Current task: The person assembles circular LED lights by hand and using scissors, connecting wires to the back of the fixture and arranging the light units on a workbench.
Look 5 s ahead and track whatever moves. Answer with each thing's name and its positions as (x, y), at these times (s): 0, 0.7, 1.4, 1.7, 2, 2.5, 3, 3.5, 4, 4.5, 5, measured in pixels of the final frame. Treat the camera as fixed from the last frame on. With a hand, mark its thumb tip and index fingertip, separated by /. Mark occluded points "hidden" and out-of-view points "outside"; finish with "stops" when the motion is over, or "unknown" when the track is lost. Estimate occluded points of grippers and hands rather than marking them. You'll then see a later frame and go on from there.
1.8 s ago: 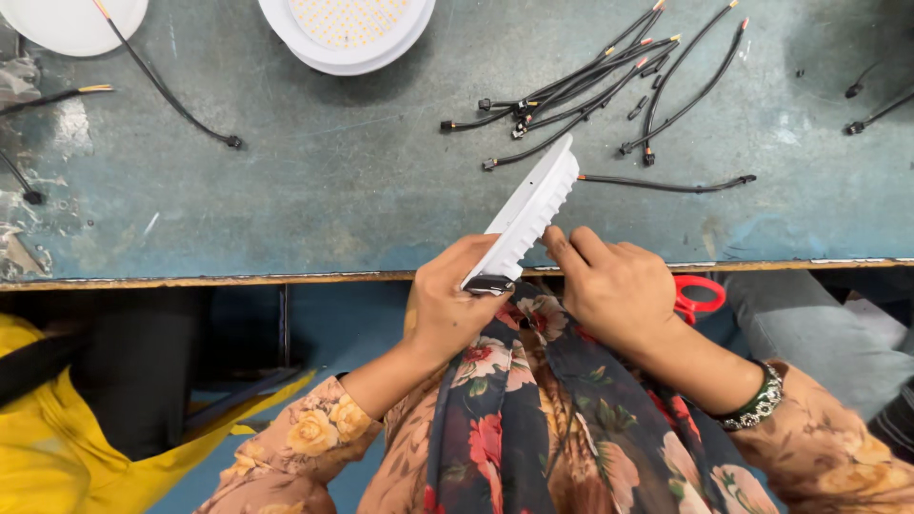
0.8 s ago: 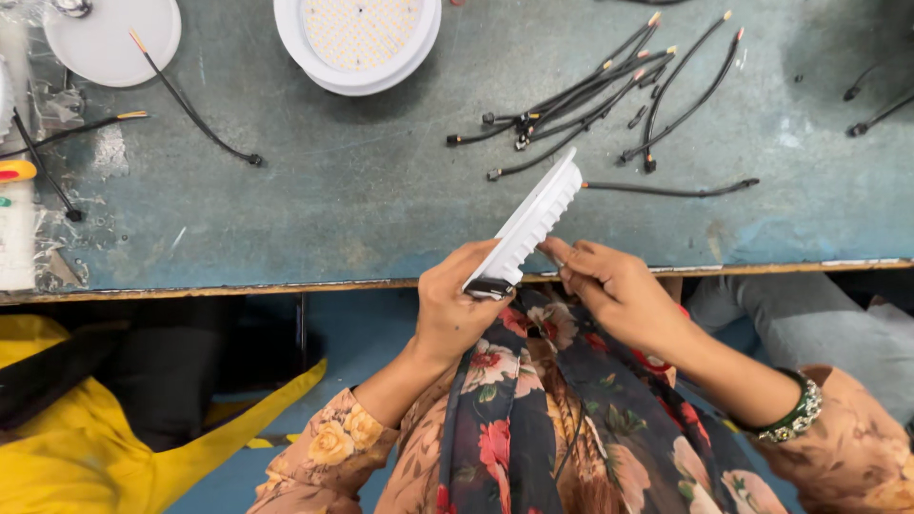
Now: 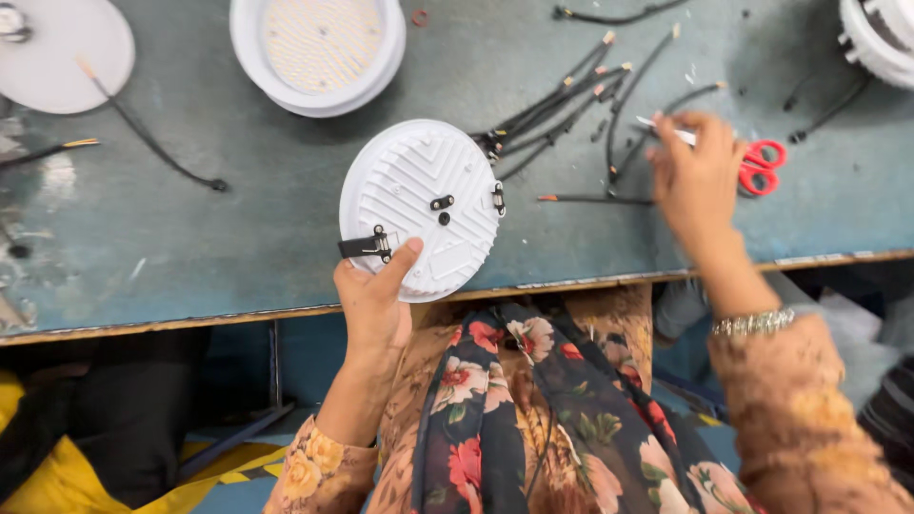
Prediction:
round white LED light fixture: (420, 210) (464, 213) (477, 209) (490, 208) (494, 209) (514, 218) (533, 230) (559, 255) (567, 256) (537, 230) (589, 281)
red-handled scissors: (725, 154) (701, 152) stops
short black cable with connector: (617, 200) (588, 249) (608, 252) (613, 249) (615, 264) (564, 256) hidden hidden hidden (589, 271) hidden
left hand: (415, 244)/(400, 223) (458, 247)/(447, 230) (479, 255)/(468, 258) (490, 264)/(475, 242) (491, 263)/(478, 234) (501, 285)/(497, 241) (512, 297)/(517, 256) (540, 311)/(565, 284) (532, 319)/(556, 294) (526, 298)/(517, 267) (548, 331)/(573, 311)
right hand: (651, 159)/(643, 140) (529, 236)/(526, 226) (519, 243)/(519, 229) (524, 241)/(527, 231) (521, 244)/(526, 235) (532, 249)/(532, 245) (541, 258)/(531, 251) (570, 276)/(577, 243) (595, 281)/(587, 258) (558, 259)/(568, 244) (598, 300)/(593, 276)

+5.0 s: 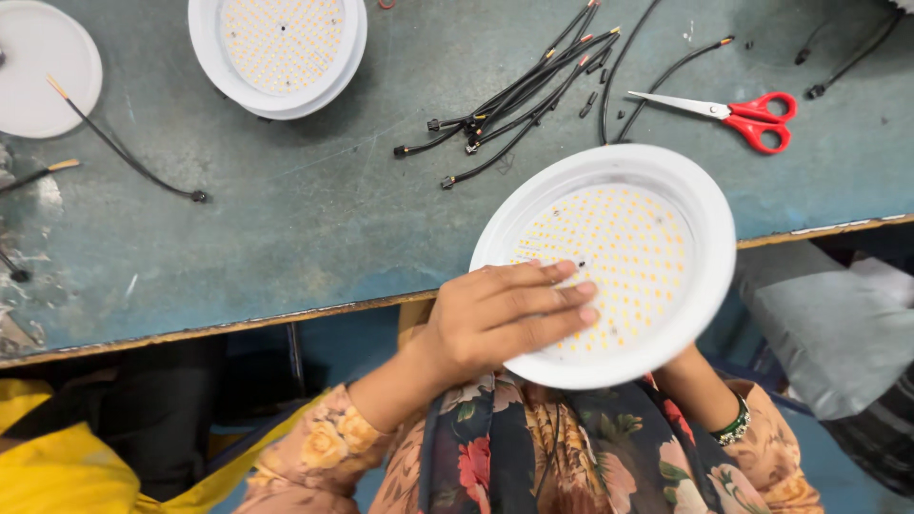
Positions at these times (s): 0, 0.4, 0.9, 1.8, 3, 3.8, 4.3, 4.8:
round white LED light fixture: (603, 266) (612, 279) (623, 293) (593, 275) (606, 276) (606, 271) (611, 281) (606, 281)
left hand: (558, 326)/(585, 306) (551, 337)/(589, 325) (552, 346)/(592, 338) (557, 342)/(582, 322) (550, 341)/(590, 325) (563, 335)/(599, 318) (563, 338)/(596, 328) (560, 339)/(589, 329)
right hand: (614, 282)/(608, 256) (626, 298)/(601, 283) (669, 279)/(630, 264) unknown

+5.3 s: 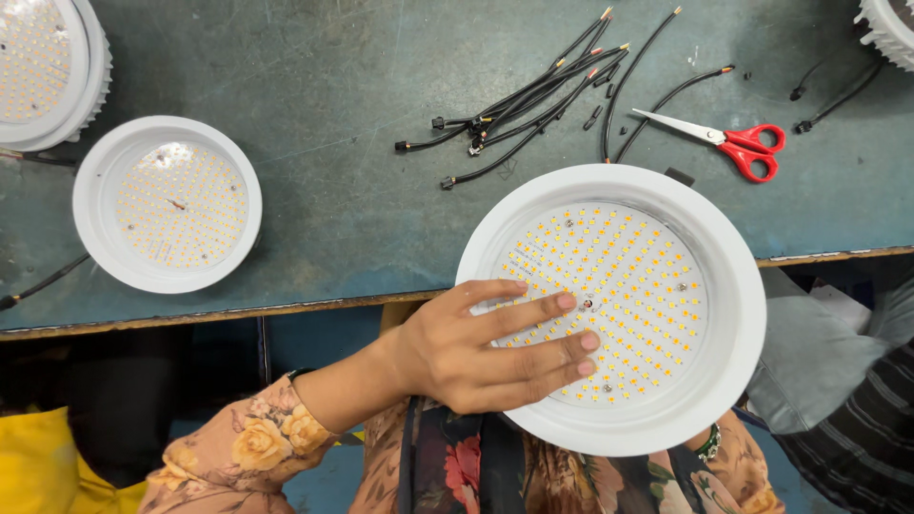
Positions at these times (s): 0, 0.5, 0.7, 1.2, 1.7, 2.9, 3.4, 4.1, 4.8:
round white LED light fixture: (610, 308) (615, 315) (608, 306) (589, 277) (527, 238) (521, 249) (516, 250) (509, 253) (521, 247)
left hand: (547, 367)/(583, 361) (549, 368)/(588, 364) (551, 363)/(582, 358) (539, 335)/(577, 318) (485, 318)/(525, 271) (508, 268)/(504, 237) (499, 259)/(481, 246) (499, 255)/(495, 248) (493, 243)/(490, 250)

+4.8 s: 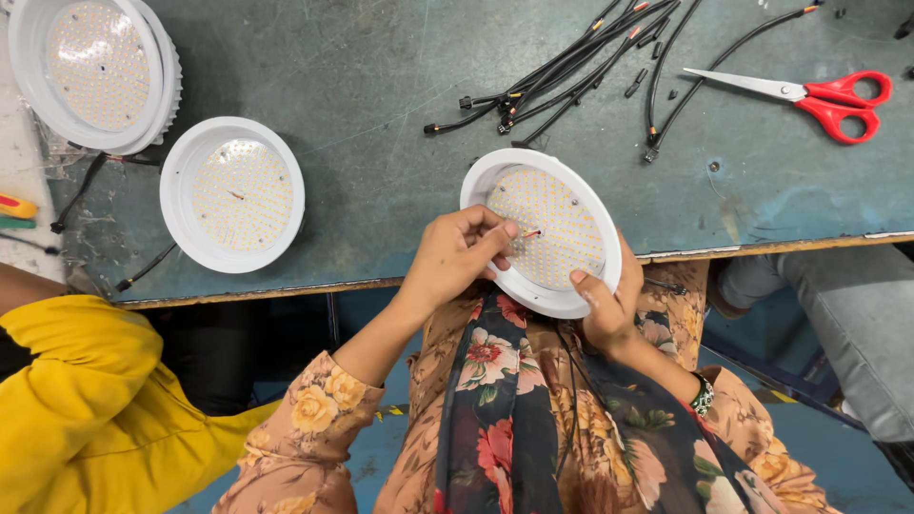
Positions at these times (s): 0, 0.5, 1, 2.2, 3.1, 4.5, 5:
round white LED light fixture: (541, 233) (537, 226) (529, 215) (504, 217) (510, 229) (545, 235) (638, 219)
short black cable with connector: hidden hidden hidden (588, 266) (559, 273) hidden hidden
left hand: (510, 230)/(511, 237) (527, 230)/(517, 226) (500, 209)/(508, 217) (490, 210)/(490, 214) (496, 235)/(501, 228) (535, 233)/(535, 226) (502, 206)/(503, 176)
right hand: (582, 278)/(582, 221) (581, 268)/(577, 216) (589, 231)/(573, 207) (627, 284)/(637, 285) (536, 265)/(544, 269) (609, 232)/(574, 230) (727, 249)/(701, 227)

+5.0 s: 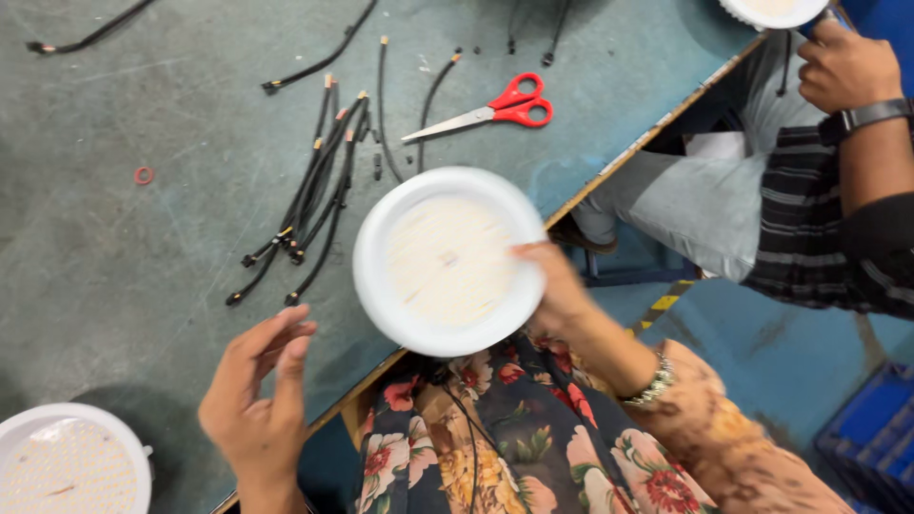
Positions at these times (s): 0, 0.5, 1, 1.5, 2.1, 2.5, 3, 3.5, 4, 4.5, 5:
round white LED light fixture: (450, 261) (644, 64) hidden hidden hidden outside stops
short black cable with connector: hidden (610, 183) hidden hidden hidden (595, 20) stops
round white LED light fixture: (64, 478) (64, 478) (64, 478) (64, 478) (201, 391) (325, 189) outside outside stops
short black cable with connector: (93, 34) (93, 34) (93, 34) (93, 34) (93, 34) (93, 34) (93, 34) (93, 34) outside outside hidden
bunch of short black cables: (314, 193) (314, 193) (314, 193) (314, 193) (314, 193) (314, 193) (314, 193) (314, 193) (314, 193) (314, 193) (341, 131)
left hand: (302, 338)/(287, 313) (288, 352)/(281, 334) (234, 413)/(208, 400) outside (161, 408)/(155, 407) (242, 299)/(127, 257) (301, 336)/(246, 294) (229, 141)/(183, 97) outside (305, 43)/(301, 25) (368, 135)/(346, 113)
right hand: (517, 251)/(496, 241) (665, 110)/(654, 78) outside (453, 86)/(453, 77) (340, 326)/(321, 291) (415, 194)/(404, 191) outside outside (462, 210)/(461, 203) (466, 201)/(464, 192) (509, 138)/(498, 99)

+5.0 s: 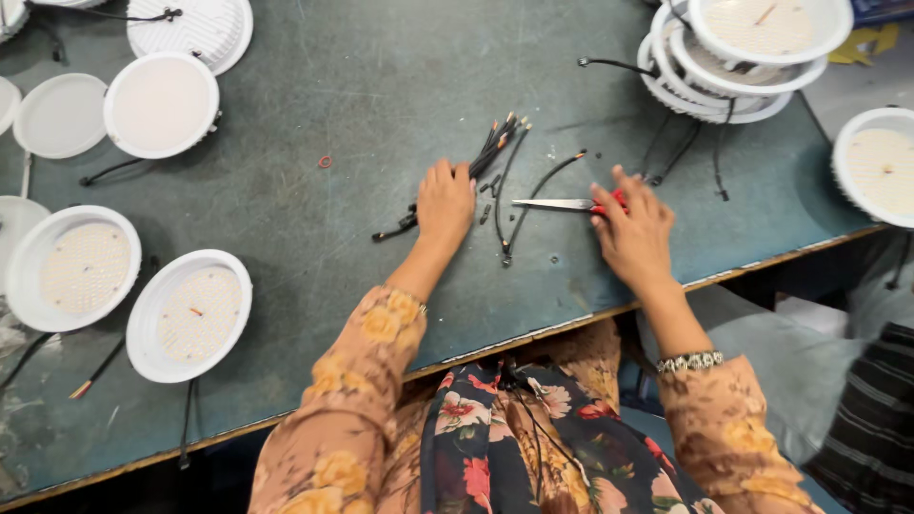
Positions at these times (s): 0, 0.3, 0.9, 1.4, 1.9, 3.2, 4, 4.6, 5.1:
red-handled scissors: (591, 206) (599, 234) (615, 239) stops
round white LED light fixture: (188, 316) (188, 316) (188, 316) (188, 316) (188, 316) (501, 340) (638, 32) (702, 33) hidden
bunch of short black cables: (460, 178) (504, 177) (510, 220) stops
left hand: (479, 187)/(468, 166) (499, 180)/(486, 159) (307, 370)/(294, 356) (291, 404)/(284, 395) (280, 412)/(270, 408) (282, 416)/(280, 375) (293, 395)/(295, 362) (314, 382)/(317, 353) (314, 372)/(306, 337)
right hand: (595, 224)/(595, 191) (608, 253)/(611, 229) (522, 274)/(528, 245) (441, 387)/(433, 381) (252, 334)/(268, 303) (501, 387)/(508, 375) (666, 72)/(662, 64) (757, 48)/(757, 81) (458, 283)/(464, 270)

